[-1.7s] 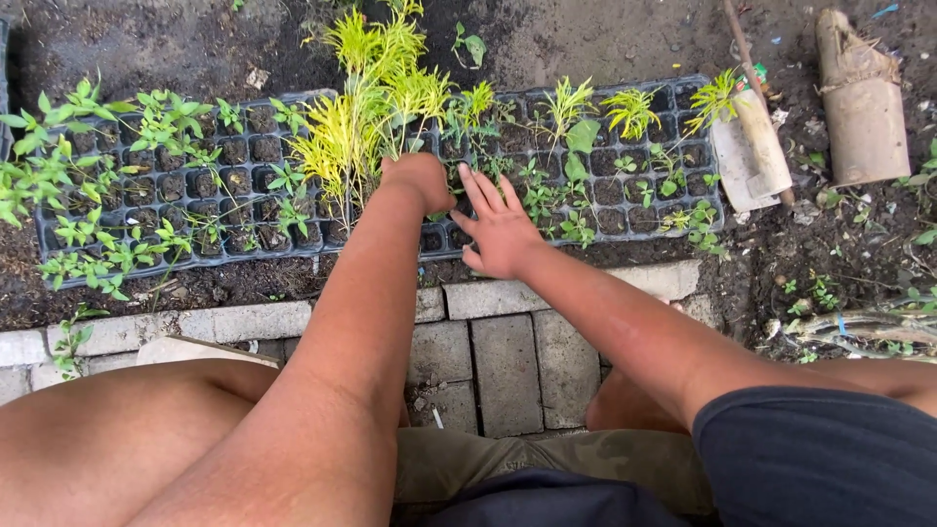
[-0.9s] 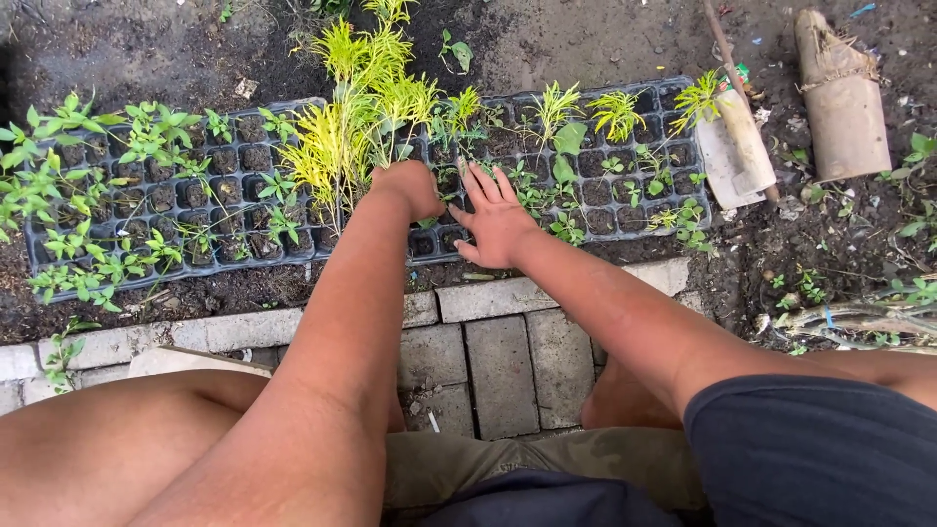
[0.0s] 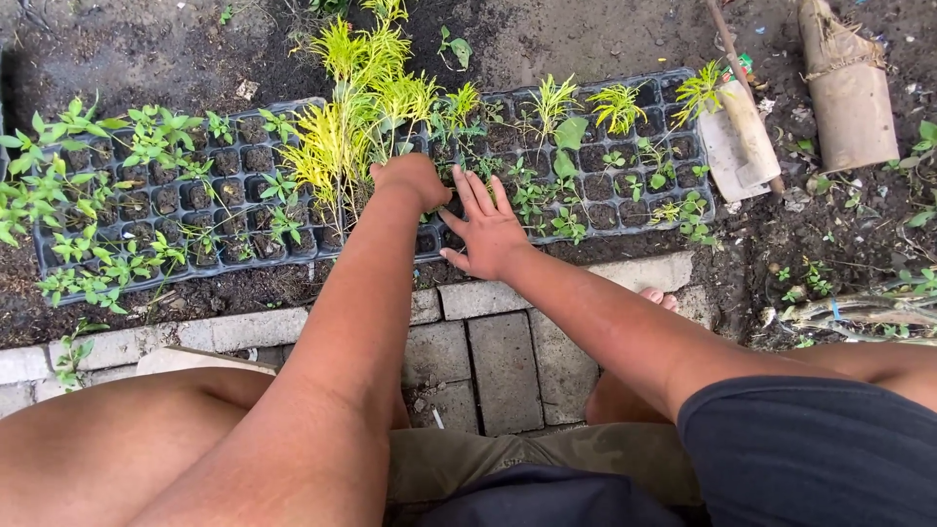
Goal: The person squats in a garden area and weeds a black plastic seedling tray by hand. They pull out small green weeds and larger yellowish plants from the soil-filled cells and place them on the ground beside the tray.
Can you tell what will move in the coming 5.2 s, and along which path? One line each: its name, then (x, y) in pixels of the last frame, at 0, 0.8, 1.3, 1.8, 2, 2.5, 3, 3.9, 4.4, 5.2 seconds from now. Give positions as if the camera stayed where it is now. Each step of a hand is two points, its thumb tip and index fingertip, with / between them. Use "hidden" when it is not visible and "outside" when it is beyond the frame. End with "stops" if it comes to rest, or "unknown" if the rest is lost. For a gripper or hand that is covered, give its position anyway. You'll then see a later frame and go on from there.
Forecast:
broad-leaved green seedling: hidden (437, 208) (436, 201) (436, 201) (436, 201) (436, 201) (425, 198) (467, 115) (438, 124) (402, 120)
left hand: (431, 187)/(427, 196) (446, 176)/(429, 188) (427, 123)/(410, 130) (444, 132)/(429, 151) (478, 129)/(461, 137) (482, 262)/(455, 274) (444, 223)/(427, 225) (424, 146)/(413, 153) (409, 169)/(394, 179) (425, 163)/(410, 178)
right hand: (442, 249)/(446, 212) (442, 247)/(449, 207) (490, 235)/(486, 212) (513, 223)/(518, 212) (521, 227)/(528, 214) (524, 211)/(526, 201) (527, 227)/(527, 216) (513, 235)/(509, 222) (492, 234)/(455, 213) (478, 227)/(456, 208)

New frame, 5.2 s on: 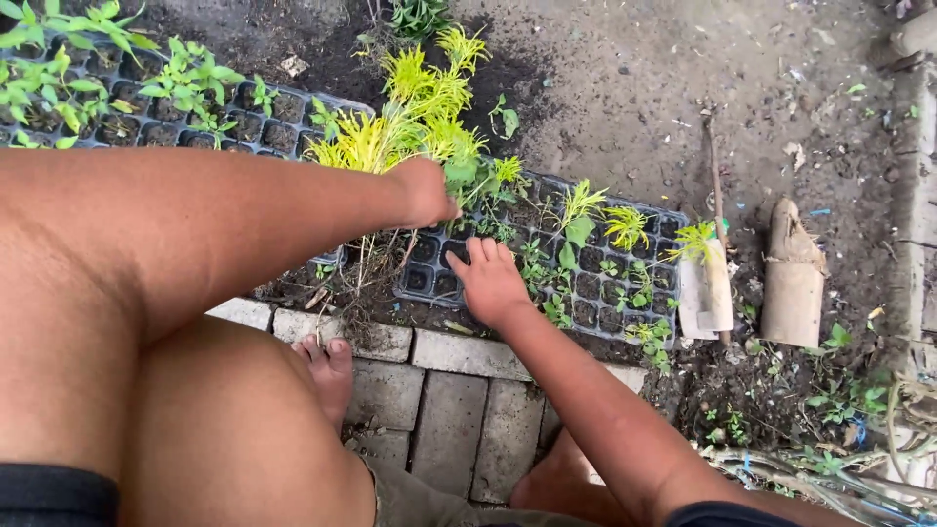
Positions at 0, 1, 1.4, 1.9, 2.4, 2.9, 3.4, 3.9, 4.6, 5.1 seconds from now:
broad-leaved green seedling: (463, 171) (462, 171) (466, 178) (464, 183) (472, 182) (471, 181) (477, 181) (474, 179) (476, 182) (519, 152)
left hand: (451, 210)/(430, 216) (457, 220)/(427, 211) (457, 219)/(433, 211) (456, 218)/(433, 212) (460, 221)/(438, 212) (460, 217)/(437, 211) (467, 222)/(441, 211) (464, 221)/(442, 212) (456, 216)/(436, 210) (479, 189)/(454, 182)
right hand: (468, 284)/(454, 258) (470, 282)/(459, 259) (470, 281)/(458, 260) (470, 284)/(458, 260) (472, 287)/(464, 267) (474, 285)/(468, 269) (481, 291)/(469, 258) (478, 291)/(462, 258) (479, 283)/(471, 266) (468, 287)/(467, 273)

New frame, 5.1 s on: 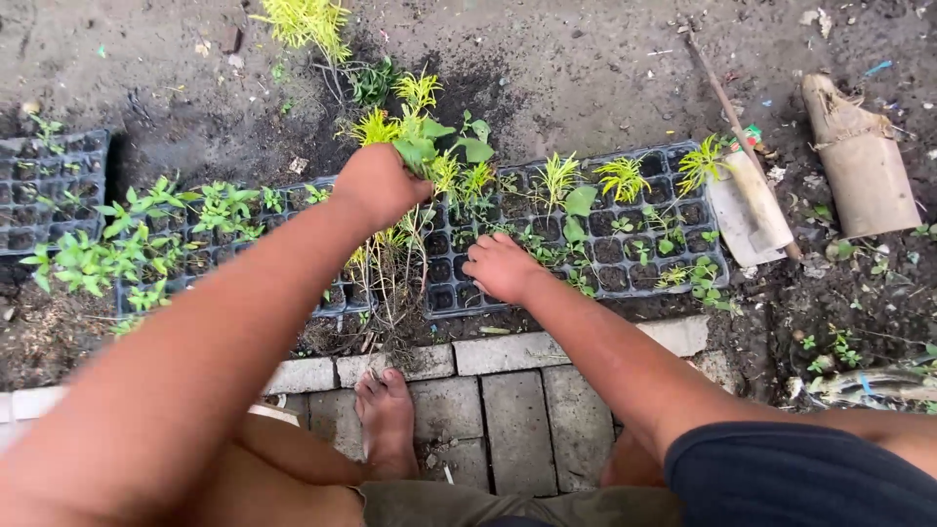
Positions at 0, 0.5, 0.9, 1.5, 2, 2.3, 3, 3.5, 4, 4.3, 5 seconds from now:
broad-leaved green seedling: (427, 146) (427, 241) (436, 240) (445, 238) stops
left hand: (430, 192)/(411, 195) (437, 263)/(426, 270) (442, 262)/(432, 268) (444, 262)/(435, 264) (443, 260)/(435, 262) (445, 262)/(431, 262) (447, 262)/(430, 262) stops
right hand: (478, 281)/(474, 269) (470, 281)/(465, 274) (465, 281)/(465, 272) (461, 259)/(462, 241) (461, 286)/(457, 267) (456, 289)/(457, 264) (449, 292)/(459, 262) (448, 296)/(454, 267) (445, 295)/(455, 270) (454, 298)/(458, 269) (466, 286)/(463, 264)

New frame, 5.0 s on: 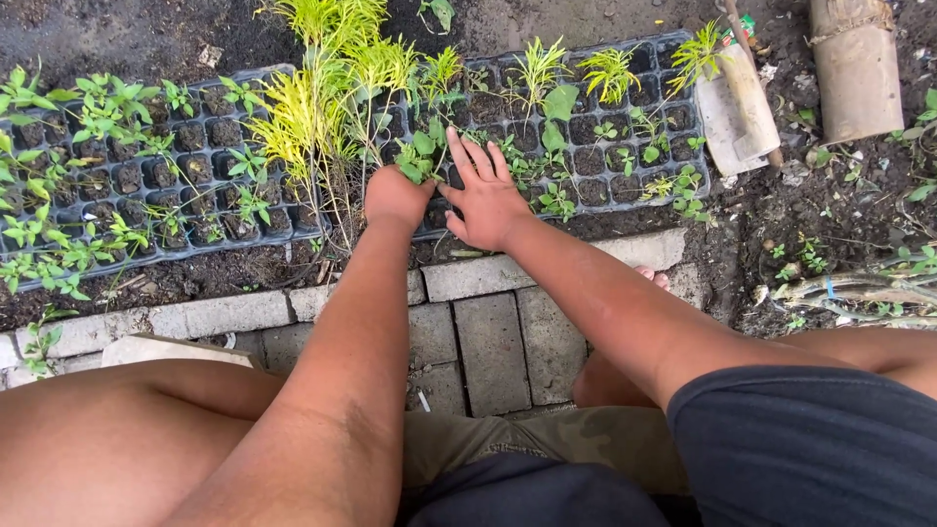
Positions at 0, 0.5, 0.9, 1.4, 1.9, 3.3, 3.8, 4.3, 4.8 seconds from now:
left hand: (430, 184)/(411, 183) (418, 183)/(407, 181) (415, 198)/(419, 186) (413, 199)/(427, 184) (416, 200)/(428, 184) (432, 176)/(407, 172) (426, 174)/(402, 174) stops
right hand: (448, 208)/(443, 183) (443, 209)/(442, 177) (438, 212)/(437, 182) (433, 216)/(437, 181) (436, 210)/(438, 172) (424, 219)/(426, 171) (436, 205)/(441, 170) (428, 215)/(437, 177) (435, 213)/(438, 183)

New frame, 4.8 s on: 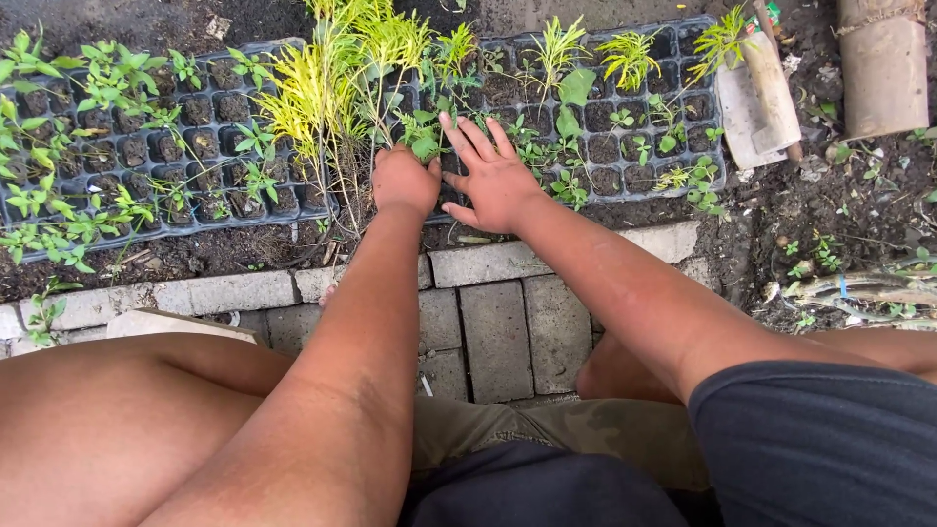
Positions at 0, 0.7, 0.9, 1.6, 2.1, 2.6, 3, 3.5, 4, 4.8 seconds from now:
long-stemmed yellow seedling: hidden hidden hidden hidden hidden hidden (349, 43) outside outside outside
left hand: (436, 163)/(407, 161) (437, 173)/(418, 164) (433, 171)/(423, 162) (401, 149)/(406, 148) (450, 34)/(445, 45) (440, 39)/(426, 39) (380, 106)/(369, 143) (355, 54)/(368, 73) outside (413, 189)/(387, 182)
right hand: (446, 204)/(450, 174) (453, 202)/(457, 175) (466, 196)/(463, 168) (486, 179)/(485, 152) (479, 87)/(490, 75) (510, 58)/(525, 55) (500, 48)/(534, 93) (517, 46)/(537, 82) outside (507, 32)/(509, 25)

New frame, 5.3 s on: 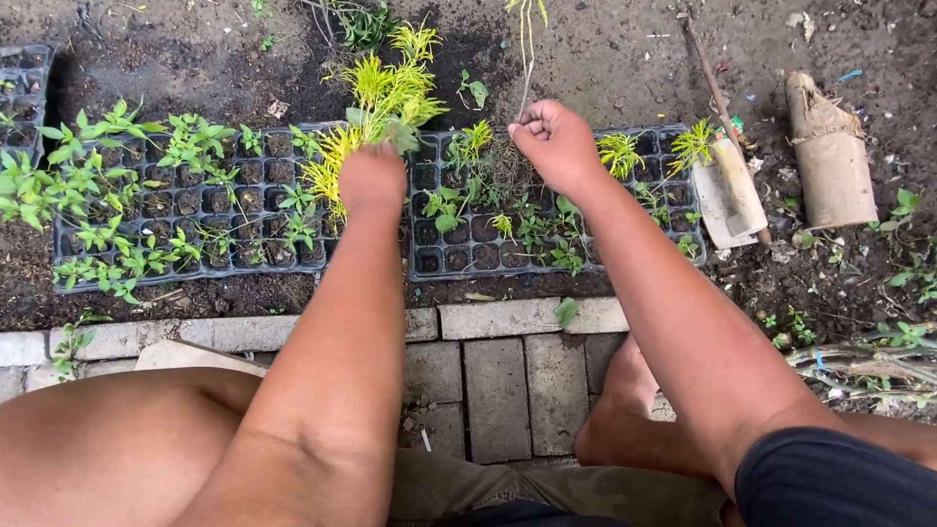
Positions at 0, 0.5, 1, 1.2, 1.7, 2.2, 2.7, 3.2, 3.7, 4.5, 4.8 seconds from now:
long-stemmed yellow seedling: (527, 62) outside outside outside outside outside (568, 51) (603, 67) stops
woody seedling with grey-green leaves: (384, 132) (451, 11) (454, 12) (496, 22) (511, 6) (647, 111) (615, 109) (629, 123) (629, 123) hidden hidden
bunch of yellow feathery seedlings: (334, 165) (334, 165) (334, 165) (334, 165) (353, 169) (354, 132) (362, 61) (309, 10) outside outside outside
bushy yellow-green seedling: (388, 85) (388, 85) (388, 85) (388, 85) (388, 85) (418, 69) (453, 40) (468, 42) stops
left hand: (384, 147)/(385, 170) (443, 24)/(471, 16) (474, 31)/(502, 21) (465, 27)/(491, 39) (383, 249)/(374, 238) (390, 186)/(376, 172) (390, 130)/(379, 115) (344, 68)/(342, 66) outside (495, 62)/(520, 81) (435, 49)/(464, 66)
right hand: (516, 132)/(518, 125) (495, 94)/(484, 74) (477, 98)/(469, 99) (487, 85)/(479, 91) (524, 47)/(515, 54) (557, 37)/(553, 59) (517, 97)/(523, 97) (527, 101)/(528, 97) (545, 51)/(521, 54) (564, 46)/(554, 56) (600, 40)/(589, 39)

